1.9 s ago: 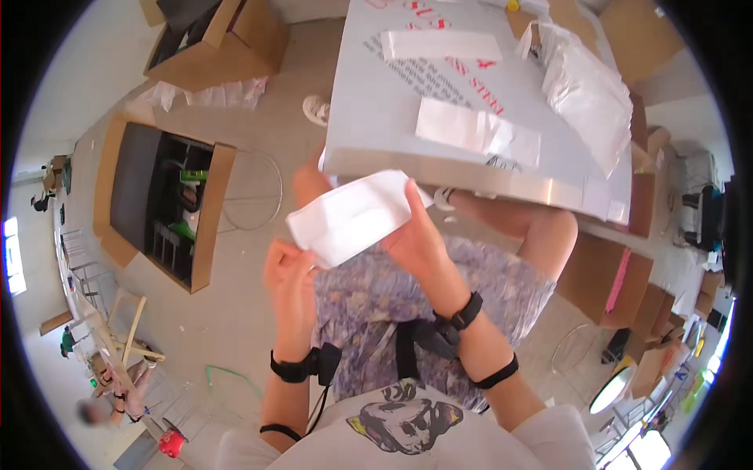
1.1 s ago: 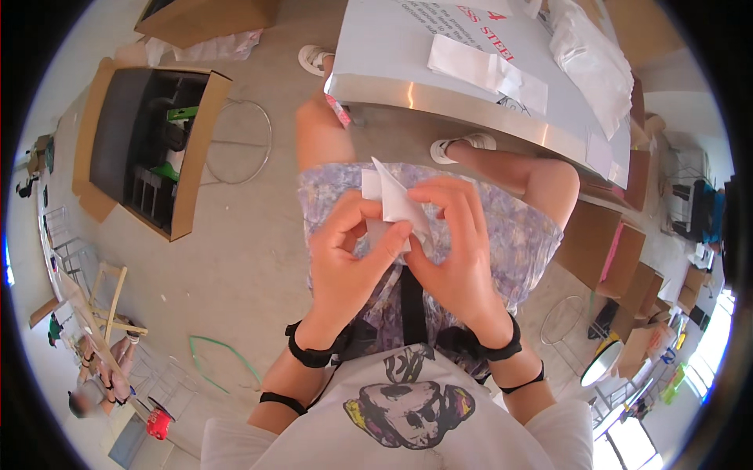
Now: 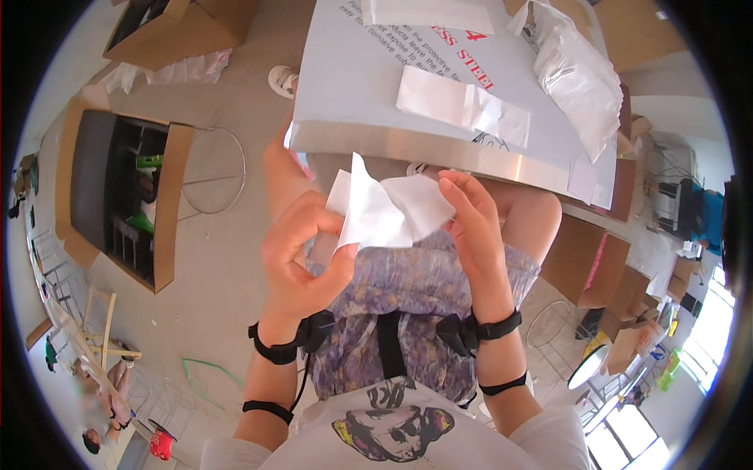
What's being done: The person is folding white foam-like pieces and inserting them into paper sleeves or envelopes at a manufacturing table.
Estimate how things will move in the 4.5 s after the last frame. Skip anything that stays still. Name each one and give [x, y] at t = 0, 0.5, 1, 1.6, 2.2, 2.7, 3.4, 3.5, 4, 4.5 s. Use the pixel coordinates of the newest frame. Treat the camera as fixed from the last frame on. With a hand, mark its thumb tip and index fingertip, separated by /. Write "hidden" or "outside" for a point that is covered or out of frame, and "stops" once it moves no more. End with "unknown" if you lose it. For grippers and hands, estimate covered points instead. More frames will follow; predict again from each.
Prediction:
white plastic sleeve strip: [382, 209] [377, 96] [401, 90] [397, 89] [405, 96] [400, 98] stops
folded white plastic sleeves: [462, 106] [462, 106] [462, 106] [462, 106] [462, 106] [462, 106] [462, 106] [462, 106] [498, 127] [516, 108]
left hand: [348, 244]/[341, 239] [340, 96]/[334, 91] [320, 86]/[313, 87] [314, 77]/[298, 71] [329, 82]/[308, 66] [439, 131]/[459, 106] [451, 131]/[466, 102] [455, 132]/[470, 101] [463, 135]/[467, 101] [466, 133]/[471, 99]
right hand: [450, 180]/[442, 175] [462, 128]/[429, 129] [478, 109]/[478, 110] [480, 103]/[493, 97] [471, 113]/[491, 99] [468, 117]/[488, 102] [477, 119]/[494, 104] [503, 127]/[520, 119] [516, 145]/[521, 152] [527, 129]/[537, 130]

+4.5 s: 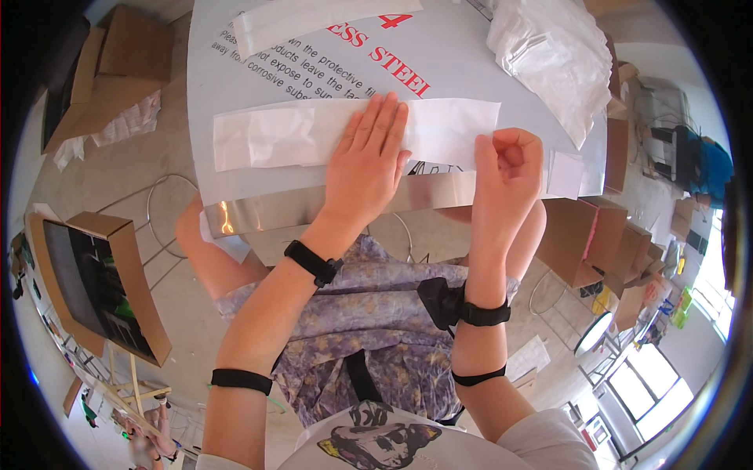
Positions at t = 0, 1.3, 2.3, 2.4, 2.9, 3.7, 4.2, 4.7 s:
white plastic sleeve strip: [312, 134] [261, 127] [301, 135] [308, 134] [300, 137] [237, 136] [201, 154] [341, 117]
folded white plastic sleeves: [453, 132] [353, 127] hidden hidden hidden hidden hidden hidden
left hand: [404, 149]/[402, 106] [315, 125]/[312, 122] [269, 142]/[236, 116] [264, 171]/[234, 139] [268, 130]/[265, 113] [160, 143]/[169, 119] [153, 120]/[151, 81] [286, 176]/[253, 133]
right hand: [481, 140]/[495, 137] [449, 103]/[430, 73] [448, 111]/[432, 77] [439, 108]/[431, 68] [336, 88]/[348, 55] [311, 106]/[329, 65] [340, 121]/[397, 51] [446, 103]/[421, 73]

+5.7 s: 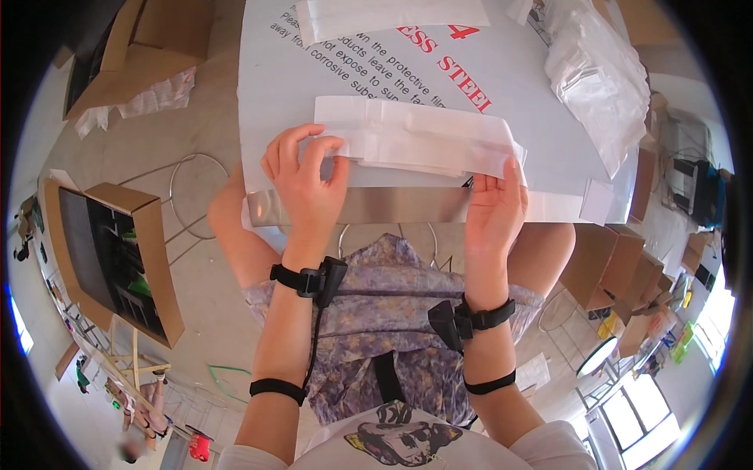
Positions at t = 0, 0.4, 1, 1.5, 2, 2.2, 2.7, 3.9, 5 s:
white plastic sleeve strip: [418, 135] [415, 137] [422, 136] [414, 134] [365, 130] [361, 126] [411, 124] [418, 135] [431, 140]
white plastic sleeve strip: [391, 14] [391, 14] [391, 14] [391, 14] [391, 14] [391, 14] [391, 14] [391, 14] [293, 293]
left hand: [333, 157]/[338, 149] [329, 156]/[331, 147] [330, 154]/[333, 147] [334, 155]/[334, 147] [306, 144]/[291, 138] [276, 134]/[275, 130] [406, 170]/[403, 161] [405, 152]/[402, 105] [254, 346]/[223, 325]
right hand: [516, 161]/[503, 144] [511, 167]/[501, 152] [514, 179]/[503, 177] [472, 156]/[489, 136] [378, 92]/[407, 60] [374, 94]/[407, 60] [421, 145]/[458, 115] [483, 129]/[457, 105] [381, 278]/[332, 253]

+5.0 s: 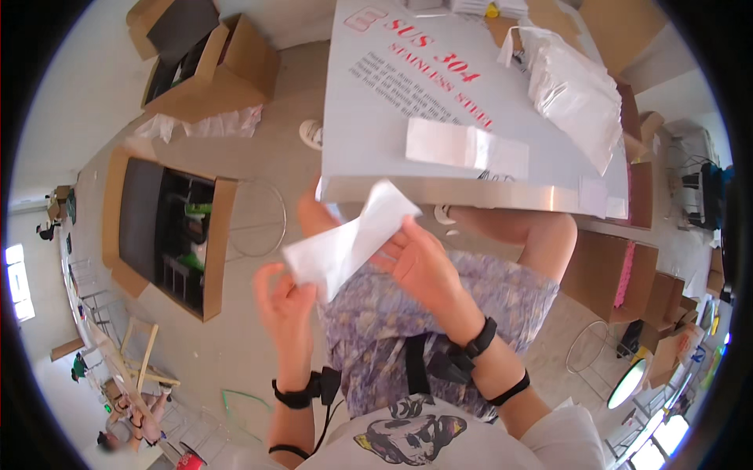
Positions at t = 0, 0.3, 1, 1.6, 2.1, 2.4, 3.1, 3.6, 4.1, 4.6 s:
white plastic sleeve strip: [351, 241] [347, 296] [400, 319] [423, 297] [413, 196] [407, 144] [406, 153] [410, 154] [410, 148] [413, 141]
left hand: [307, 284]/[284, 262] [313, 344]/[299, 323] [406, 345]/[400, 337] [398, 314]/[393, 310] [344, 211]/[350, 205] [317, 146]/[321, 145] [339, 141]/[326, 130] [342, 143]/[329, 130] [391, 173]/[375, 172] [426, 155]/[418, 154]
right hand: [420, 226]/[382, 219] [386, 279]/[393, 257] [427, 350]/[422, 334] [477, 285]/[469, 275] [481, 198]/[469, 192] [473, 145]/[466, 149] [460, 161]/[474, 153] [467, 165]/[485, 153] [475, 132]/[462, 122] [472, 130]/[460, 121]

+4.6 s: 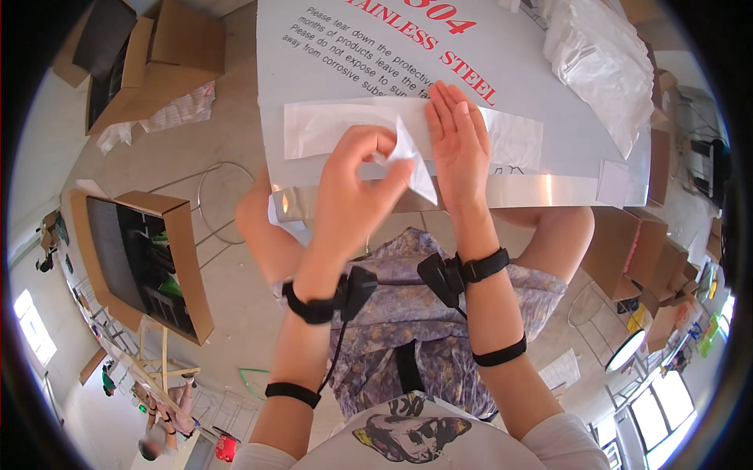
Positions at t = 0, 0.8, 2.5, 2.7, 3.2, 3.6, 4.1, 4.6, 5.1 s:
white plastic sleeve strip: [513, 141] [513, 141] [505, 140] [509, 139] [472, 129] [425, 129] [420, 128] [414, 129] [396, 130]
white plastic sleeve strip: [382, 127] [360, 127] [381, 128] [383, 128] [368, 128] [327, 121] [327, 121] [327, 121] [328, 128]
left hand: [402, 154]/[390, 152] [261, 136]/[252, 117] [464, 154]/[466, 113] [464, 154]/[466, 114] [463, 146]/[454, 105] [397, 120]/[397, 129] [396, 122]/[384, 114] [378, 128]/[357, 100] [279, 143]/[249, 129]
right hand: [466, 104]/[449, 87] [467, 105]/[449, 88] [531, 153]/[537, 158] [539, 153]/[542, 157] [487, 134]/[504, 118] [418, 164]/[441, 126] [501, 112]/[487, 84] [515, 116]/[496, 85] [493, 108]/[472, 75]

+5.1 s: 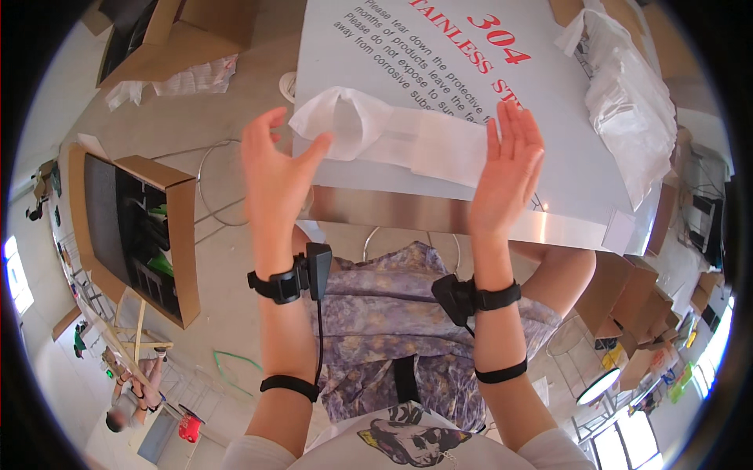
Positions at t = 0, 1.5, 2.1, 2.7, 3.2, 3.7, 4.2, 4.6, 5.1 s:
white plastic sleeve strip: [376, 132] [473, 151] [477, 153] [470, 152] [426, 142] [418, 139] [459, 151] [463, 153] [465, 154]
left hand: [313, 135]/[282, 113] [379, 173]/[388, 147] [381, 159]/[391, 157] [379, 159]/[389, 155] [376, 148]/[369, 142] [380, 143]/[375, 120] [431, 169]/[421, 150] [420, 148]/[402, 125] [419, 148]/[408, 118]
right hand: [542, 149]/[523, 110] [568, 172]/[555, 146] [568, 186]/[559, 165] [586, 202]/[610, 198] [438, 107]/[461, 76] [434, 104]/[469, 74] [491, 161]/[528, 140] [500, 166]/[537, 140] [516, 161]/[555, 141]

